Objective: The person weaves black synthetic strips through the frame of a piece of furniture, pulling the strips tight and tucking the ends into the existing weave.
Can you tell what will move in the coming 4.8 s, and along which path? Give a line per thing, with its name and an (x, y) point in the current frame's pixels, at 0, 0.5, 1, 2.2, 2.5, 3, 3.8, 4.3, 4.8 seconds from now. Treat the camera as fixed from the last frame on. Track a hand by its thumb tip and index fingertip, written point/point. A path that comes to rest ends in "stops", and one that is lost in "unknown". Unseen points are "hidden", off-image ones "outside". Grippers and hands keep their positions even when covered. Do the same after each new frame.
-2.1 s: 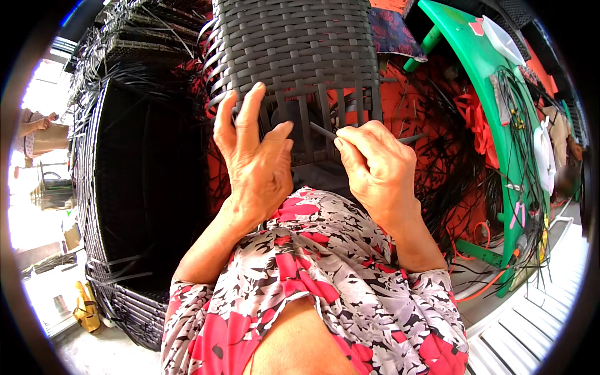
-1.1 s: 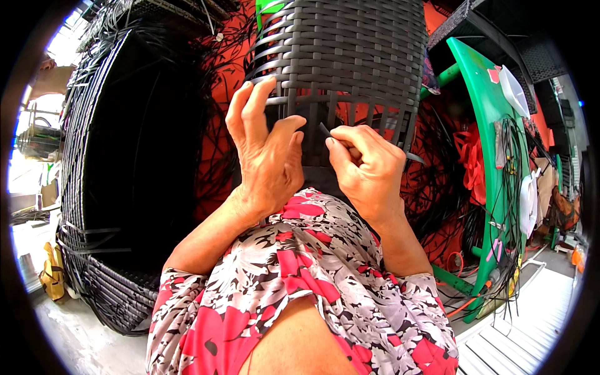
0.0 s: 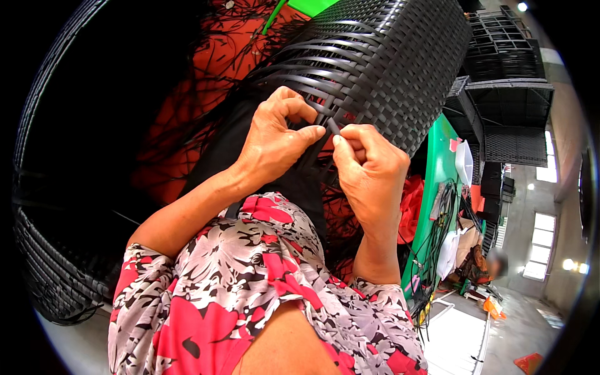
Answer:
black woven furniture frame: (384, 70) (418, 54) (411, 71) (411, 71) (411, 71) (411, 71) (401, 58) (409, 59) (410, 61)
long black synthetic strip: (333, 127) (311, 112) (250, 71) (291, 116) (286, 111) (290, 109) (258, 82) (276, 95) (273, 84)
left hand: (318, 133)/(311, 123) (304, 121)/(308, 113) (209, 47)/(202, 59) (150, 89)/(144, 84) (280, 126)/(278, 118) (288, 107)/(273, 106) (210, 58)/(194, 64) (316, 137)/(310, 110) (303, 101)/(289, 106)
right hand: (340, 139)/(345, 139) (317, 125)/(320, 126) (365, 153)/(368, 152) (386, 180)/(397, 168) (380, 176)/(384, 162) (393, 175)/(398, 170) (401, 163)/(385, 156) (399, 162)/(385, 157) (391, 166)/(378, 158)

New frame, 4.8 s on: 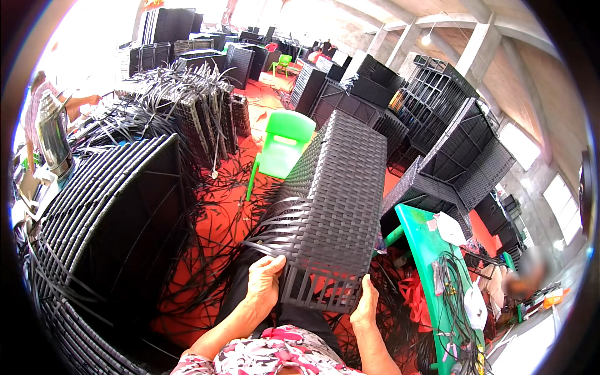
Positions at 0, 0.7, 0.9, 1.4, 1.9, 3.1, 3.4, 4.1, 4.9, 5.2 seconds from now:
long black synthetic strip: (262, 250) (260, 261) (261, 263) (256, 257) (251, 258) (254, 262) (255, 265) (254, 265) (256, 267) (262, 270)
left hand: (285, 257)/(277, 263) (285, 273)/(283, 278) (285, 270)/(285, 269) (280, 263)/(278, 268) (289, 262)/(291, 258) (294, 261)/(293, 251) (292, 260)/(292, 252) (291, 258)/(290, 247) (283, 259)/(285, 248) (294, 276)/(292, 255)
right hand: (367, 276)/(356, 275) (371, 284)/(358, 284) (371, 285)/(356, 285) (372, 282)/(362, 279) (374, 277)/(359, 275) (349, 284)/(372, 257) (341, 273)/(365, 246) (306, 272)/(331, 234) (292, 261)/(309, 231) unknown

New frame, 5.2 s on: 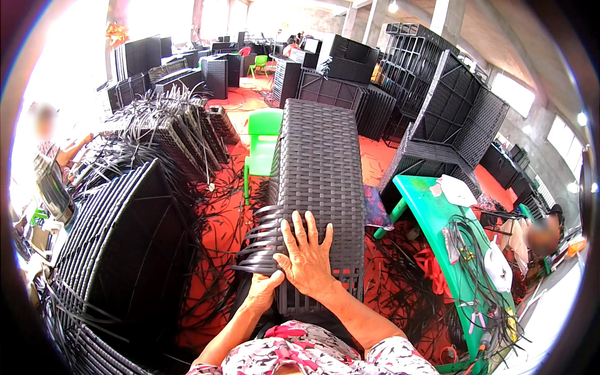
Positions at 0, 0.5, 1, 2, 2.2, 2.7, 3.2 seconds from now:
black woven furniture frame: (319, 197) (324, 202) (307, 231) (314, 233) (312, 233) (314, 235) (321, 234)
long black synthetic strip: (251, 270) (246, 267) (233, 272) (242, 272) (237, 269) (240, 270) (345, 278)
left hand: (281, 272)/(279, 251) (274, 259)/(282, 250) (246, 263)/(257, 256) (250, 270)/(258, 270) (246, 268)/(255, 270) (254, 276)/(252, 284) (335, 286)/(342, 276)

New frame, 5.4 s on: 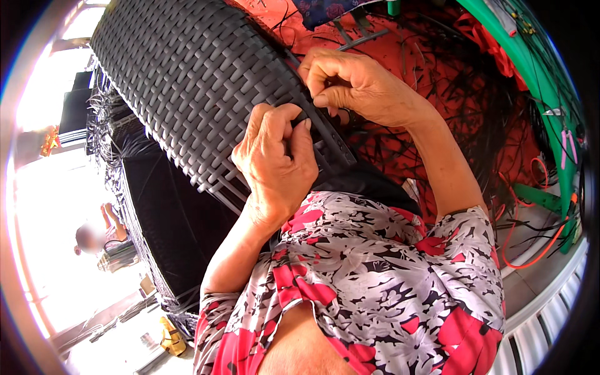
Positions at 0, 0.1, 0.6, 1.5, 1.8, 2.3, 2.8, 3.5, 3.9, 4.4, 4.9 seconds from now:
black woven furniture frame: (206, 89) (207, 89) (207, 101) (199, 148) (221, 117) (213, 115) (198, 125) stops
long black synthetic strip: (305, 114) (303, 114) (293, 126) (186, 201) (194, 198) (211, 206) (324, 108) (424, 127) (480, 128) (356, 97) (263, 73)
left hand: (300, 125)/(298, 115) (296, 120)/(295, 113) (267, 153)/(249, 144) (204, 192)/(203, 191) (203, 188)/(207, 183) (193, 208)/(204, 210) (242, 181)/(233, 172) (394, 123)/(391, 108) (423, 151)/(406, 111) (305, 30)/(330, 40) (60, 116)/(63, 101)
right hand: (313, 107)/(325, 100) (304, 101)/(317, 96) (316, 97)/(300, 104) (329, 93)/(316, 93) (323, 100)/(303, 102) (299, 131)/(286, 128) (335, 107)/(313, 86) (455, 170)/(435, 112) unknown

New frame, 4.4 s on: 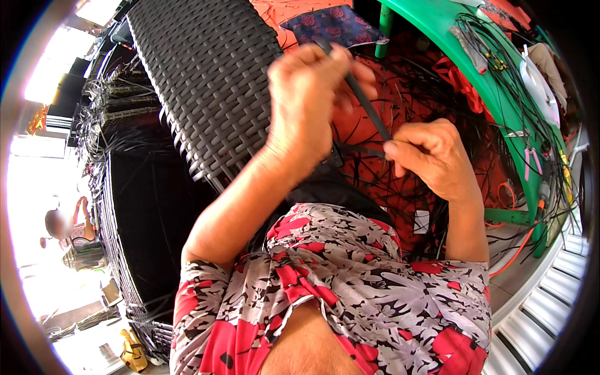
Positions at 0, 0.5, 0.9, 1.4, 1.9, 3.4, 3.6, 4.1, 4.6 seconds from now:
black woven furniture frame: (216, 84) (216, 84) (216, 84) (216, 84) (216, 84) (216, 84) (216, 84) (234, 103) (229, 110)
long black synthetic strip: (366, 103) (291, 77) (379, 88) (265, 56) hidden (334, 142) (289, 169) (296, 149) (273, 189)
left hand: (340, 49)/(353, 61) (83, 62)/(91, 48) (102, 60)/(110, 41) (309, 64)/(354, 79) (420, 191)/(418, 192) (294, 157)/(293, 154) (276, 184)/(274, 178) (273, 168)/(275, 150) (261, 189)/(258, 185)
right hand: (389, 147)/(400, 164) (419, 141)/(423, 151) (451, 95)/(447, 85) (400, 68)/(389, 30) (282, 154)/(264, 132) (351, 144)/(347, 137) (317, 160)/(305, 146) (310, 154)/(313, 154) (278, 182)/(266, 169)

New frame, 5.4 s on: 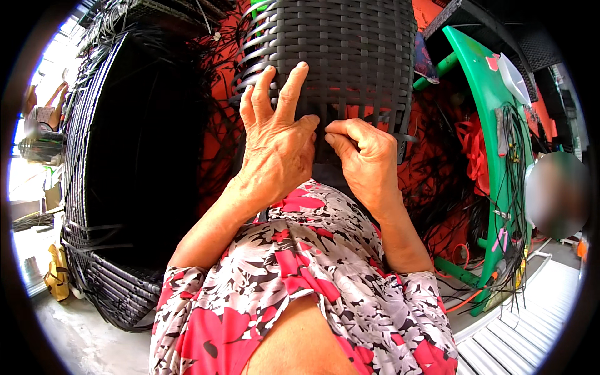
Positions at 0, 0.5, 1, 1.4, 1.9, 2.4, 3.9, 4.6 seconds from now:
black woven furniture frame: (337, 56) (334, 51) (325, 46) (326, 45) (339, 48) (339, 48) (339, 48) (336, 59)
long black synthetic strip: (323, 134) (311, 138) (304, 123) (302, 130) (271, 108) (243, 115) (412, 105) (230, 114)
left hand: (299, 137)/(310, 126) (296, 142)/(303, 136) (290, 138)/(261, 114) (288, 139)/(272, 129) (246, 102)/(237, 114) (160, 82)/(158, 76) (238, 127)/(229, 128) (203, 111)/(208, 104)
right hand: (330, 136)/(332, 130) (330, 140)/(329, 124) (320, 135)/(321, 128) (318, 136)/(319, 130) (295, 130)/(297, 114) (372, 155)/(375, 146) (429, 103)/(423, 110) (403, 126)/(385, 120)

